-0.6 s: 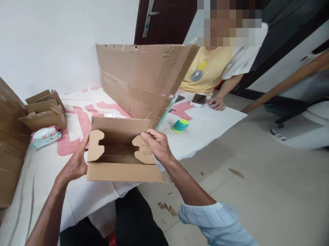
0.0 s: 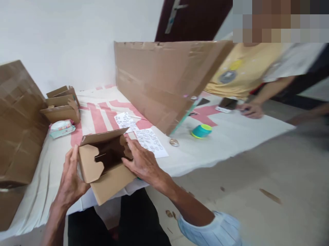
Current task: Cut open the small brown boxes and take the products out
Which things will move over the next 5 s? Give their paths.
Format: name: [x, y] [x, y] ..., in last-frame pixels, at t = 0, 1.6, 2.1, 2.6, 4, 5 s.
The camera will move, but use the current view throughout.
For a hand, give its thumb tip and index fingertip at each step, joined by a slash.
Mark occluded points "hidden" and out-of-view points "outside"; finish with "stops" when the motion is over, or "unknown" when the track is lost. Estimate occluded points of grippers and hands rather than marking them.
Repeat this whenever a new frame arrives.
small brown cardboard box: [107, 164] hidden [65, 128] [61, 129] [32, 167] [32, 167]
green utility knife: hidden [135, 172] [129, 168] [130, 168] stops
right hand: [124, 158]/[122, 138] [111, 151]/[111, 148] [130, 170]/[129, 167] [131, 169]/[130, 167] [132, 170]/[132, 166] [132, 170]/[133, 166]

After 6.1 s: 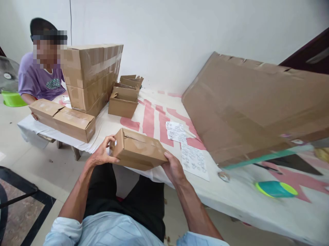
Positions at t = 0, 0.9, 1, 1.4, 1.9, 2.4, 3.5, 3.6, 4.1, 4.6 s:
small brown cardboard box: [139, 150] [142, 151] [142, 151] [145, 149] [145, 150] [145, 151] [150, 148] [149, 148] [125, 146] [123, 141]
small white sticker: [115, 143] [123, 145] [123, 145] [135, 145] hidden hidden [168, 137] [165, 125] [225, 154] [217, 168]
left hand: [119, 161]/[115, 143] [127, 165]/[124, 143] [127, 166]/[123, 143] [139, 169]/[131, 139] [145, 168]/[139, 139] [146, 168]/[141, 138] [145, 167]/[140, 139] [144, 167]/[139, 139] [116, 152]/[107, 130] [117, 152]/[111, 127]
right hand: [162, 152]/[157, 147] [167, 152]/[160, 150] [167, 152]/[160, 150] [162, 140]/[158, 137] [142, 140]/[143, 144] [144, 141]/[144, 144] [154, 135]/[155, 140] [164, 133]/[166, 138] [223, 151]/[223, 154] [218, 169]/[216, 170]

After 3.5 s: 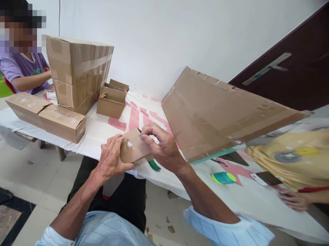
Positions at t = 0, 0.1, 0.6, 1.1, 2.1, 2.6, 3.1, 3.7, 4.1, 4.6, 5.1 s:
small brown cardboard box: [136, 148] [135, 147] [115, 146] [114, 141] [110, 141] [110, 142] [112, 144] [114, 146] [116, 148] [118, 150] [119, 152]
green utility knife: [154, 165] [154, 165] [154, 165] [154, 165] [154, 165] [154, 165] [154, 165] [154, 165] [154, 165] [154, 154] [151, 153]
small white sticker: [152, 137] [150, 126] [194, 152] [187, 164] [172, 158] [172, 158] [173, 160] hidden hidden hidden hidden
left hand: [131, 166]/[128, 139] [130, 166]/[127, 139] [105, 151]/[96, 130] [106, 151]/[99, 127] [100, 151]/[93, 128] [99, 150]/[93, 128] [100, 153]/[93, 130] [100, 154]/[93, 133] [101, 155]/[94, 135] [101, 158]/[96, 138] [102, 160]/[98, 142]
right hand: [141, 135]/[142, 140] [150, 134]/[151, 138] [192, 149]/[192, 152] [188, 165]/[186, 166] [172, 159]/[169, 160] [171, 160]/[168, 160] [174, 163]/[169, 160] [172, 164]/[168, 162] [166, 161]/[164, 161] [146, 162]/[146, 160] [151, 159]/[150, 158]

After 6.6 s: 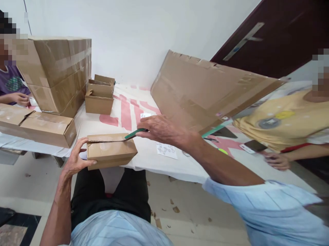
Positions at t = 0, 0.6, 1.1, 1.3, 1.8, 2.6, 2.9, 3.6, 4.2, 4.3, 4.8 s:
small brown cardboard box: [112, 150] [109, 149] [108, 146] [109, 146] [108, 148] [112, 147] [113, 147] [112, 148] [118, 147] stops
green utility knife: [135, 133] [138, 148] [143, 152] [145, 154] stops
purple tissue pack: hidden hidden hidden [112, 145] [112, 145] [112, 145] [112, 145] [115, 144] [128, 129] [126, 125] [113, 108]
left hand: [96, 161]/[90, 140] [95, 158]/[85, 130] [94, 157]/[88, 132] [94, 157]/[89, 131] [87, 152]/[88, 132] [91, 154]/[89, 134] [94, 161]/[90, 134] [95, 160]/[90, 134] [103, 143]/[101, 115] [110, 136]/[108, 111] [106, 104]/[105, 106]
right hand: [135, 133]/[141, 135] [142, 148]/[139, 145] [126, 145]/[123, 143] [128, 160]/[125, 159] [120, 152]/[116, 153] [121, 146]/[123, 143] [123, 148]/[122, 145] [123, 139]/[124, 143] [131, 116]/[134, 120] [129, 110]/[131, 116] [118, 102]/[115, 108]

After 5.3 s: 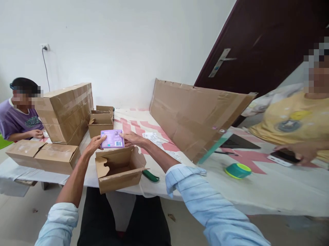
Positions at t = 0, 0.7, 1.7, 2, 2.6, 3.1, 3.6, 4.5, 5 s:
small brown cardboard box: [101, 124] [101, 124] [101, 124] [101, 124] [101, 124] [101, 124] [101, 124] [114, 114] [112, 113]
small brown cardboard box: [120, 169] [120, 169] [120, 169] [120, 169] [124, 167] [107, 143] [101, 136] [109, 125] [111, 124]
green utility knife: [151, 176] [151, 176] [153, 175] [151, 173] [151, 172] [143, 168] [144, 168] stops
purple tissue pack: [112, 139] [102, 127] [103, 136] [122, 123] stops
left hand: [108, 136]/[106, 142] [102, 132]/[94, 123] [105, 136]/[100, 132] [102, 142]/[96, 137] [112, 189]/[103, 157] [96, 154]/[93, 139] [103, 154]/[99, 154] [111, 133]/[109, 137] [118, 133]/[117, 137]
right hand: [116, 135]/[118, 139] [141, 146]/[141, 146] [149, 175]/[145, 171] [148, 174]/[145, 170] [147, 172]/[145, 172] [144, 171]/[143, 170] [145, 172]/[144, 170] stops

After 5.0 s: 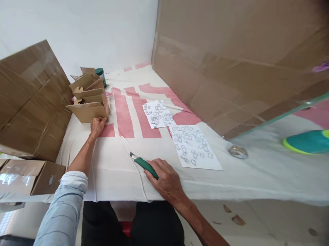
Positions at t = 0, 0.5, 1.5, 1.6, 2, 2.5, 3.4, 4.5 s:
small brown cardboard box: [30, 178] [30, 178] [32, 174] [31, 174] [84, 186] [96, 179] [121, 176] [83, 208]
green utility knife: [145, 165] [144, 166] [147, 158] [146, 158] [147, 160] [148, 160] hidden hidden
right hand: [147, 169]/[145, 164] [146, 169]/[144, 166] [149, 163]/[149, 160] [149, 163]/[149, 160] [150, 165]/[150, 161] [150, 166]/[151, 161] [156, 173]/[155, 170] [67, 228]/[67, 226]

